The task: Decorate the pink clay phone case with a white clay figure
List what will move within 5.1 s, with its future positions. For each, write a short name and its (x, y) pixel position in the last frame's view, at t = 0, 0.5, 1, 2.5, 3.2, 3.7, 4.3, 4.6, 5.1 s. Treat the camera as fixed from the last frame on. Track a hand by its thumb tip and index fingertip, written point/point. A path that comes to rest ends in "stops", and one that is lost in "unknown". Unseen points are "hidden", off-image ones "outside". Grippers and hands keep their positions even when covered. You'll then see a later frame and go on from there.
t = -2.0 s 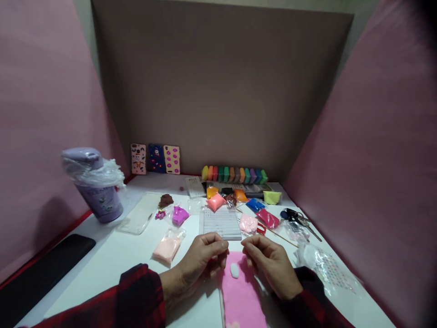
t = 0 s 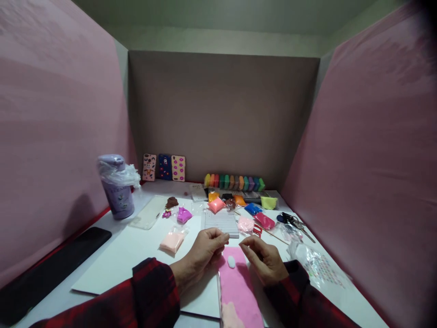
left hand: (230, 233)/(221, 243) (230, 231)/(226, 243) (234, 232)/(227, 249) (235, 238)/(229, 247) (236, 238)/(228, 250) (234, 238)/(227, 249) (233, 235)/(230, 248) (236, 240)/(229, 250) (234, 240)/(229, 250)
right hand: (243, 244)/(242, 250) (239, 243)/(233, 243) (235, 247)/(233, 249) stops

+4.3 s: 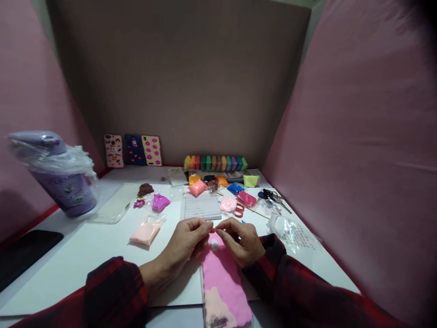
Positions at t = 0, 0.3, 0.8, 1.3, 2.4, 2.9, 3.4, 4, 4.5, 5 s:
left hand: (213, 220)/(211, 233) (217, 225)/(209, 236) (215, 225)/(209, 236) (216, 224)/(211, 236) (215, 223)/(208, 235) (207, 216)/(206, 229) (205, 217)/(204, 229) stops
right hand: (219, 231)/(216, 232) (218, 232)/(216, 231) (219, 232)/(215, 232) (220, 231)/(216, 234) (235, 215)/(233, 220) (224, 217)/(223, 221) (220, 226)/(217, 230) (228, 243)/(227, 247) (228, 246)/(226, 249) (230, 241)/(229, 246)

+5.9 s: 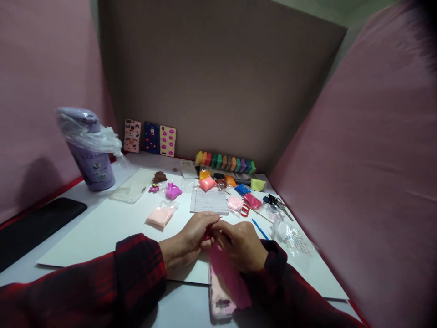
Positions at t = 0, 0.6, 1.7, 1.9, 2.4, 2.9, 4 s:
right hand: (218, 231)/(212, 234) (219, 226)/(219, 233) (219, 230)/(222, 231) (219, 227)/(223, 230) (217, 233)/(222, 214) (218, 234)/(221, 217) (227, 224)/(223, 225)

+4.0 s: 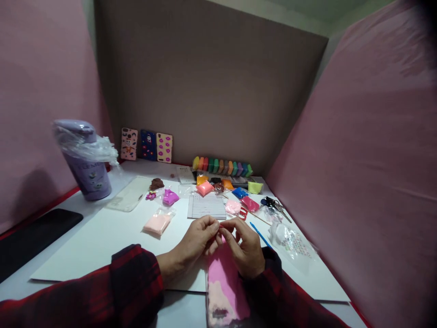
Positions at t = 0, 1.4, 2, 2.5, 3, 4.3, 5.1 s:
left hand: (224, 220)/(219, 231) (225, 223)/(219, 234) (225, 224)/(218, 233) (221, 219)/(218, 228) (221, 224)/(221, 225) (218, 232)/(219, 234) (218, 224)/(220, 229)

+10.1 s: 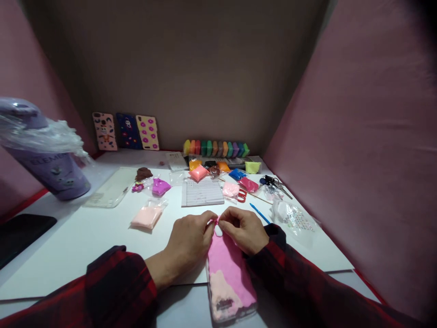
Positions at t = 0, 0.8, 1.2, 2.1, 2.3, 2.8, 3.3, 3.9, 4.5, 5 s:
left hand: (212, 222)/(217, 222) (213, 222)/(219, 224) (210, 223)/(216, 227) (210, 224)/(216, 227) (210, 223)/(217, 225) (210, 224)/(218, 227) (210, 222)/(218, 223) (206, 224)/(212, 223) (208, 207)/(209, 214) (207, 210)/(213, 215)

